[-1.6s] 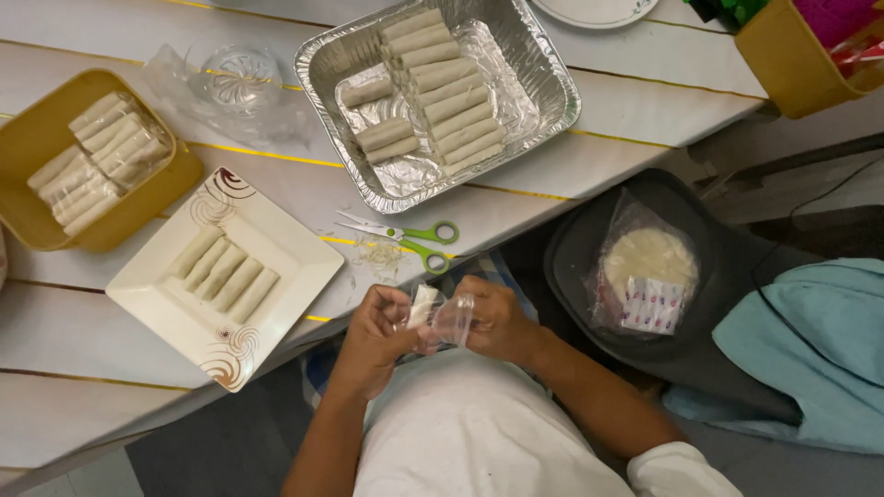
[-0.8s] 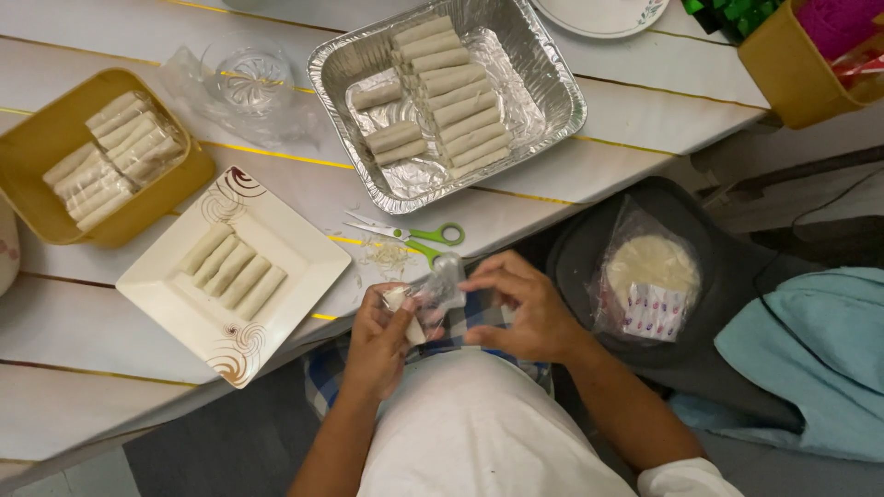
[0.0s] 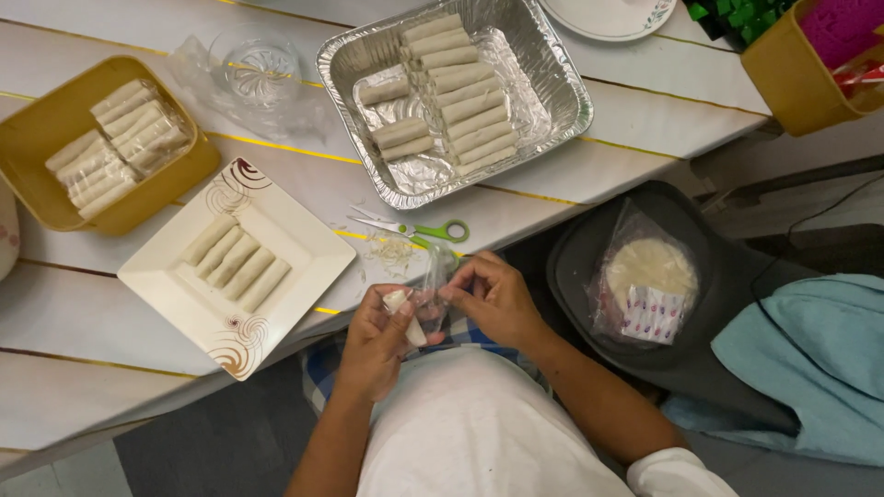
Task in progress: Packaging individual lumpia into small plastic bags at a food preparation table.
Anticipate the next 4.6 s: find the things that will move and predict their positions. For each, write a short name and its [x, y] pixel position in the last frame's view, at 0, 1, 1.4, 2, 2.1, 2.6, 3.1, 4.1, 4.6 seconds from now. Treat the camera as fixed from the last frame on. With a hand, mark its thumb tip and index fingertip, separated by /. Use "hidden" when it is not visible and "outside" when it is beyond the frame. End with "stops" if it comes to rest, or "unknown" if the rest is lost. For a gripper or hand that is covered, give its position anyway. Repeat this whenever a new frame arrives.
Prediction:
small clear plastic bag: [430, 291] [419, 296] [414, 302] [413, 308] [414, 309] [425, 312] [422, 307] [422, 317] [420, 316]
white lumpia roll: [406, 318] [393, 314] [386, 316] [387, 319] [388, 319] [385, 314] [387, 311] [398, 324] [397, 315]
left hand: [409, 302]/[408, 293] [392, 295]/[393, 288] [392, 296]/[392, 288] [391, 301]/[392, 292] [392, 300]/[393, 292] [377, 296]/[385, 285] [361, 290]/[390, 273] [378, 300]/[392, 283] [379, 308]/[388, 289]
right hand: [442, 293]/[452, 283] [450, 293]/[453, 292] [457, 287]/[445, 283] [435, 307]/[438, 284] [434, 309]/[445, 289] [457, 309]/[440, 301] [426, 343]/[425, 315] [423, 349]/[429, 345] [423, 333]/[417, 350]

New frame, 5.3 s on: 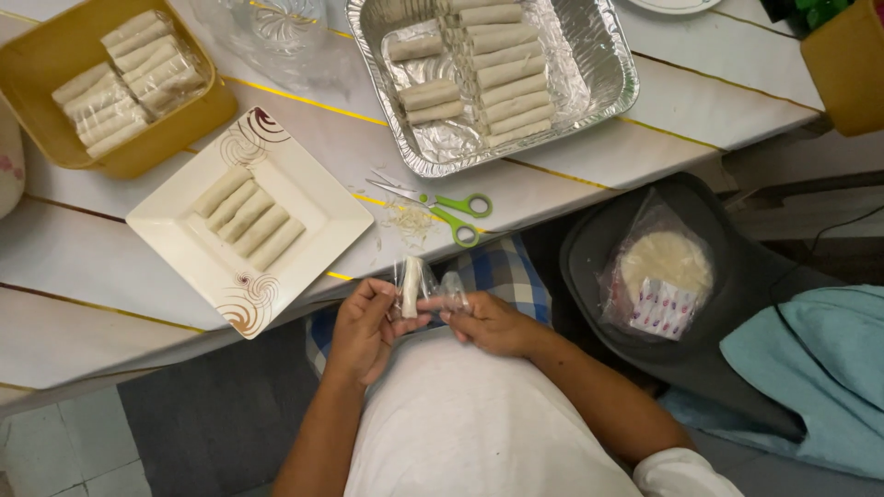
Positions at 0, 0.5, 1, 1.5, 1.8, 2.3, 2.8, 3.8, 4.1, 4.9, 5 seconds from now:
small clear plastic bag: [432, 293] [432, 296] [428, 308] [401, 302] [383, 312] [268, 344] [137, 332] [106, 329] stops
white lumpia roll: [410, 287] [407, 288] [391, 305] [363, 306] [346, 317] [233, 342] [128, 329] [121, 326] stops
left hand: [392, 292]/[392, 296] [416, 307]/[400, 279] [404, 307]/[402, 292] [374, 299]/[373, 289] [353, 313]/[357, 296] [248, 347]/[234, 325] [130, 332]/[82, 309] [176, 337]/[155, 332] [172, 337]/[170, 331] [155, 345]/[160, 344] [154, 346]/[158, 344]
right hand: [449, 314]/[422, 308] [442, 321]/[424, 320] [449, 326]/[420, 309] [444, 321]/[417, 298] [430, 327]/[402, 310] [312, 363]/[302, 351] [179, 345]/[165, 333] [203, 339]/[177, 327] [232, 338]/[174, 332] [266, 252]/[261, 240] [263, 255]/[265, 243]

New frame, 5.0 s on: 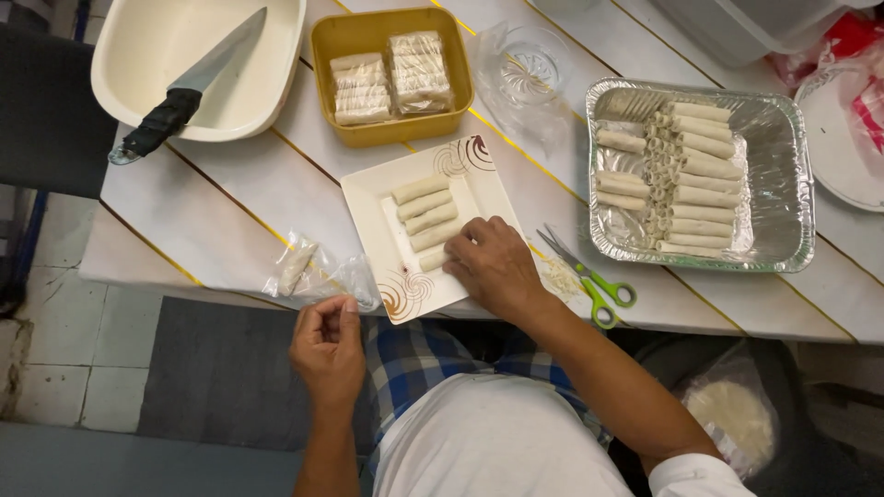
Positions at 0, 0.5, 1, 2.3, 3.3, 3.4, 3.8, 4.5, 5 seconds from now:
small clear plastic bag: [320, 276] [322, 275] [324, 274] [311, 276] [302, 277] [303, 276] [303, 276] [299, 263] [274, 265]
white lumpia roll: [296, 268] [296, 268] [296, 268] [296, 268] [296, 268] [296, 268] [296, 268] [277, 257] [256, 252]
white lumpia roll: [445, 255] [446, 254] [412, 285] [351, 277] [334, 285] [333, 285] [330, 287] [316, 260] [295, 265]
left hand: [348, 303]/[348, 301] [344, 302]/[342, 299] [359, 301]/[350, 303] [354, 313]/[350, 307] [345, 318]/[341, 313] [345, 318]/[341, 314] [353, 321]/[348, 316] [294, 281]/[245, 256] [257, 276]/[229, 255]
right hand: [447, 262]/[455, 253] [452, 262]/[455, 249] [422, 295]/[421, 280] [356, 283]/[354, 265] [358, 298]/[350, 291] [355, 299]/[350, 295] [353, 294]/[368, 288] [349, 269]/[356, 261] [326, 276]/[327, 265]

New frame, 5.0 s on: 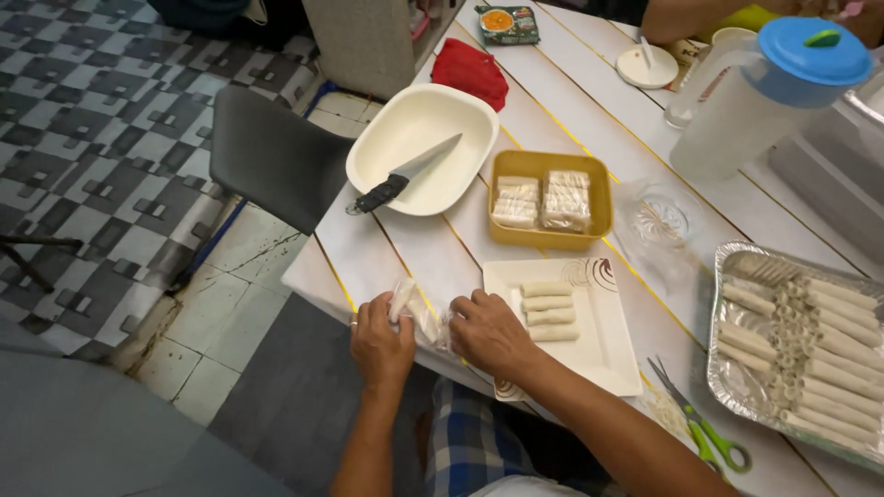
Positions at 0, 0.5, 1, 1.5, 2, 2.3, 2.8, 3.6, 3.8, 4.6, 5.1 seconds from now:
left hand: [403, 318]/[392, 295] [412, 325]/[399, 304] [411, 327]/[409, 318] [403, 330]/[403, 311] [403, 325]/[399, 316] [409, 333]/[408, 320] [407, 329]/[404, 318] [398, 312]/[388, 304] [397, 315]/[387, 306] [448, 362]/[430, 352] [446, 366]/[436, 357]
right hand: [453, 336]/[457, 327] [453, 330]/[459, 326] [450, 330]/[460, 329] [446, 335]/[455, 331] [444, 335]/[459, 332] [449, 333]/[448, 327] [446, 334]/[432, 318] [438, 334]/[437, 322] [436, 332]/[441, 320] [449, 344]/[443, 330] [449, 358]/[457, 357]

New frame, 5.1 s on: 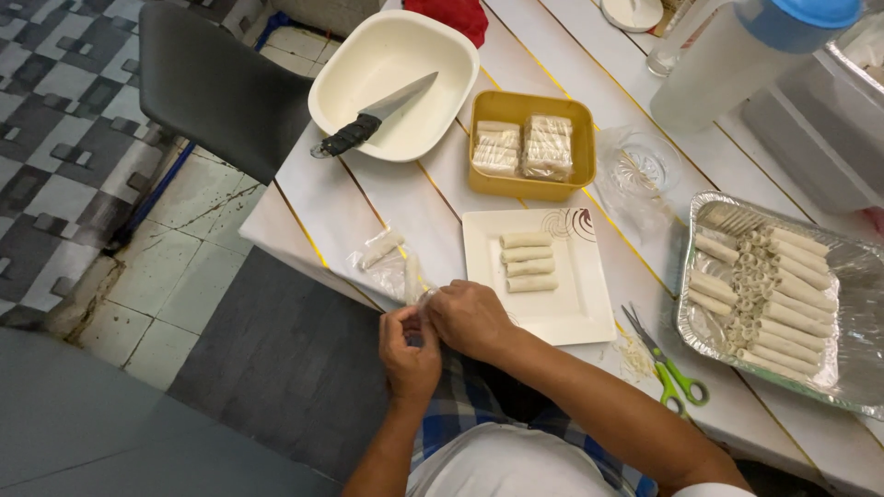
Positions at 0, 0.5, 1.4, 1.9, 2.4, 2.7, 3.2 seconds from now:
left hand: [426, 319]/[415, 310] [423, 323]/[423, 323] [426, 329]/[425, 326] [427, 333]/[425, 331] [436, 337]/[435, 336] [441, 336]/[441, 337] [448, 337]/[445, 335]
right hand: [429, 311]/[437, 310] [433, 301]/[453, 313] [446, 308]/[418, 269] [419, 305]/[413, 271] [398, 306]/[420, 265] [426, 288]/[419, 263] [446, 282]/[426, 260]

